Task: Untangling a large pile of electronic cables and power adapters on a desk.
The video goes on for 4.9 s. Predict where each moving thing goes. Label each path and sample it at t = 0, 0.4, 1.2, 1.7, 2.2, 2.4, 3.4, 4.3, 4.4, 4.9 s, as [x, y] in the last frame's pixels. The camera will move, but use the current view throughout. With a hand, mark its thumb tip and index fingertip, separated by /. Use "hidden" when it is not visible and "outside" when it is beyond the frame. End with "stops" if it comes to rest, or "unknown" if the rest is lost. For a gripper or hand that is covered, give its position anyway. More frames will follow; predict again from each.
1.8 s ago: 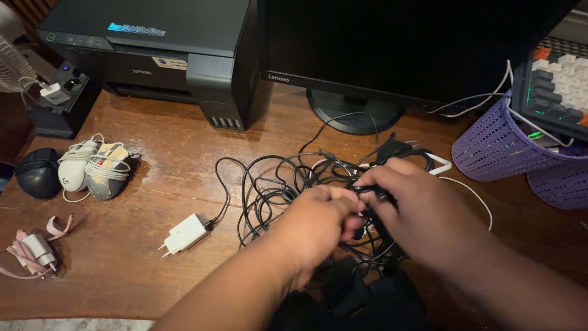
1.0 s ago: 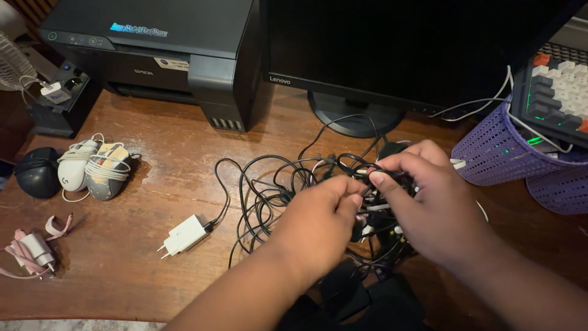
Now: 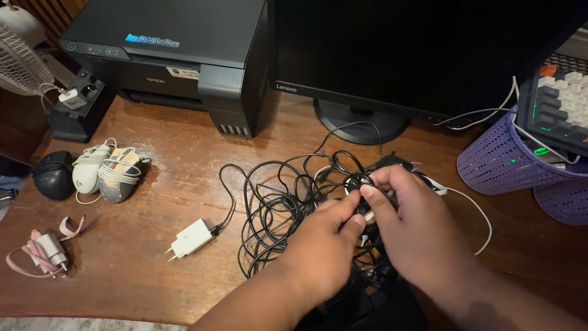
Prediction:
tangled pile of cables and adapters: [356, 204] [353, 207] [356, 212] [356, 214] [359, 213] [358, 212] [360, 214] [356, 211] [359, 214] [362, 218]
left hand: [361, 217]/[361, 197] [346, 231]/[346, 195] [330, 235]/[354, 221] [347, 210]/[353, 200] [359, 221]/[364, 199] [354, 225]/[361, 205] [358, 208]/[352, 210] [359, 218]/[359, 220] stops
right hand: [366, 191]/[370, 188] [363, 202]/[367, 200] [370, 193]/[382, 190] [364, 206]/[364, 187] [372, 199]/[373, 184] [368, 197]/[375, 186] [363, 193]/[371, 204] [357, 208]/[357, 217] [358, 209]/[365, 203] [353, 206]/[356, 210]

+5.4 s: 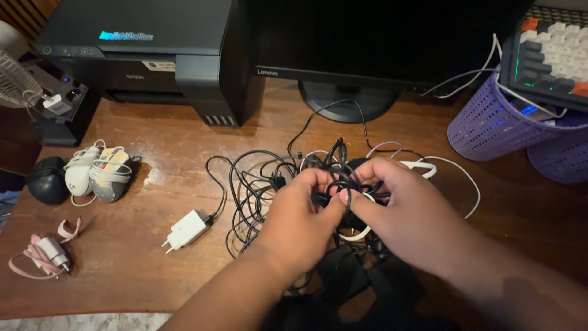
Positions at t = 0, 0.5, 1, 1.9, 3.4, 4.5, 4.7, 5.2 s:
tangled pile of cables and adapters: [340, 198] [339, 198] [353, 198] [360, 191] [345, 186] [350, 203] stops
left hand: [348, 195]/[340, 192] [335, 204]/[329, 204] [352, 200]/[353, 197] [371, 189]/[371, 189] [375, 194]/[357, 194] [356, 219]/[354, 198] [365, 204]/[355, 196] [378, 215]/[369, 194]
right hand: [343, 198]/[347, 193] [340, 208]/[346, 197] [352, 221]/[358, 204] [367, 208]/[361, 199] [365, 220]/[369, 208] [375, 207]/[375, 179] [370, 206]/[362, 193] [382, 205]/[361, 186]

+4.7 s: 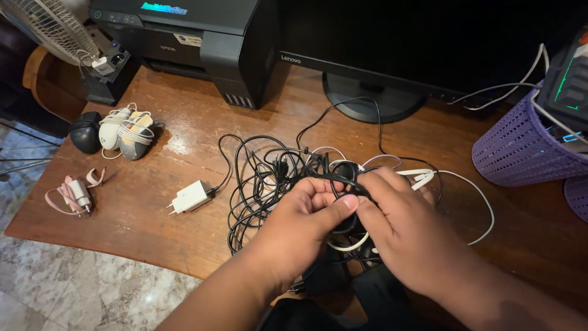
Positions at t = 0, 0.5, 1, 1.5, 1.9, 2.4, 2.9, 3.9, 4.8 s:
white charger with black cable: [190, 197] [190, 197] [190, 197] [190, 197] [190, 197] [197, 198] [219, 205] [190, 174] [333, 174]
tangled pile of cables and adapters: [344, 198] [347, 196] [358, 201] [359, 194] [382, 194] [376, 196] [372, 189] stops
left hand: [353, 201]/[348, 193] [362, 215]/[360, 192] [364, 229]/[360, 188] [289, 194]/[299, 184] [170, 176]/[165, 169] [201, 206]/[196, 181] [215, 190]/[219, 193] [193, 149]/[211, 153] [273, 166]/[254, 160]
right hand: [358, 205]/[354, 190] [373, 206]/[357, 184] [377, 202]/[367, 196] [406, 170]/[402, 184] [480, 146]/[489, 156] [414, 160]/[448, 133] [386, 214]/[439, 147] [329, 283]/[323, 254] [317, 181]/[326, 167]

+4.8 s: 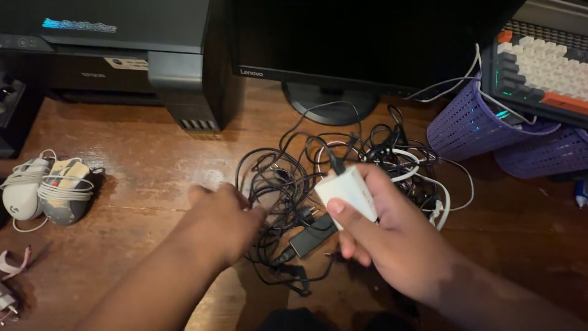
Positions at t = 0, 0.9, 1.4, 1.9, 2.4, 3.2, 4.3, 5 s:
white charger with black cable: [347, 197] [381, 151] [389, 135] [387, 150] [339, 205] [350, 203] [335, 169] [341, 238]
left hand: [268, 197]/[241, 193] [347, 166]/[366, 156] [337, 192]/[351, 181] [343, 218]/[355, 203] [331, 234]/[332, 232] [316, 165]/[318, 170] [335, 208]/[328, 214] [337, 210]/[322, 212]
right hand: [336, 207]/[332, 189] [390, 160]/[372, 130] [382, 144]/[408, 116] [376, 156]/[412, 127] [348, 225]/[332, 182] [380, 196]/[343, 165] [338, 192]/[338, 146] [358, 241]/[329, 203]

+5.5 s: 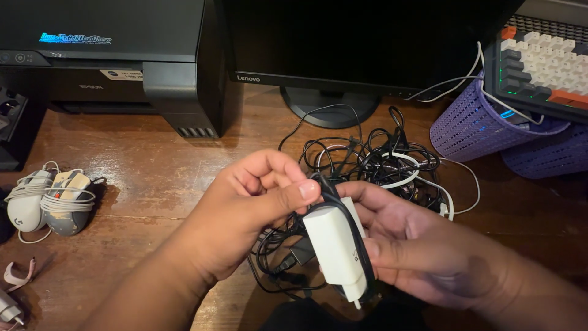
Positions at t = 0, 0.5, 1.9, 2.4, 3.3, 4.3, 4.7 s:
white charger with black cable: [338, 246] [338, 185] [358, 159] [317, 196] [328, 258] [377, 173] [357, 181]
left hand: [308, 190]/[301, 184] [298, 185]/[306, 190] [321, 232]/[316, 245] [317, 232]/[304, 244] [298, 201]/[297, 202] [334, 211]/[330, 221] [343, 231]/[336, 242]
right hand: [367, 245]/[325, 201] [360, 198]/[346, 152] [363, 160]/[368, 144] [331, 223]/[322, 175] [356, 253]/[316, 211] [409, 187]/[378, 150] [376, 193]/[381, 156]

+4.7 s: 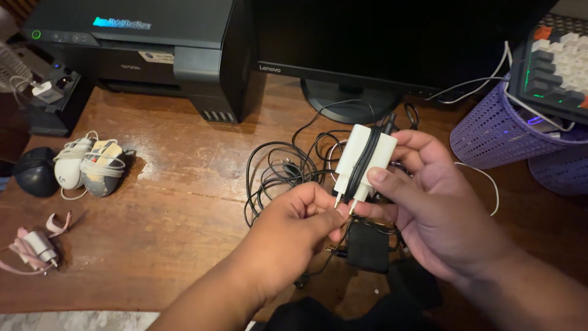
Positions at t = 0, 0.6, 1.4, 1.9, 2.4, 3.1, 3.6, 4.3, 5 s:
white charger with black cable: [365, 162] [345, 186] [335, 259] [340, 220] [347, 179] [346, 161] [333, 170] [283, 180] [310, 165]
left hand: [346, 209]/[339, 219] [340, 238]/[336, 247] [315, 216]/[307, 199] [302, 165]/[300, 168] [322, 170]/[336, 170] [332, 191]/[346, 164] [333, 187]/[334, 184] [284, 195]/[286, 191] [297, 180]/[317, 169]
right hand: [382, 173]/[390, 139] [349, 206]/[360, 163] [356, 262]/[324, 224] [373, 218]/[335, 180] [376, 186]/[361, 142] [363, 169]/[356, 143] [348, 184]/[345, 156] [326, 188]/[313, 171] [335, 173]/[322, 165]

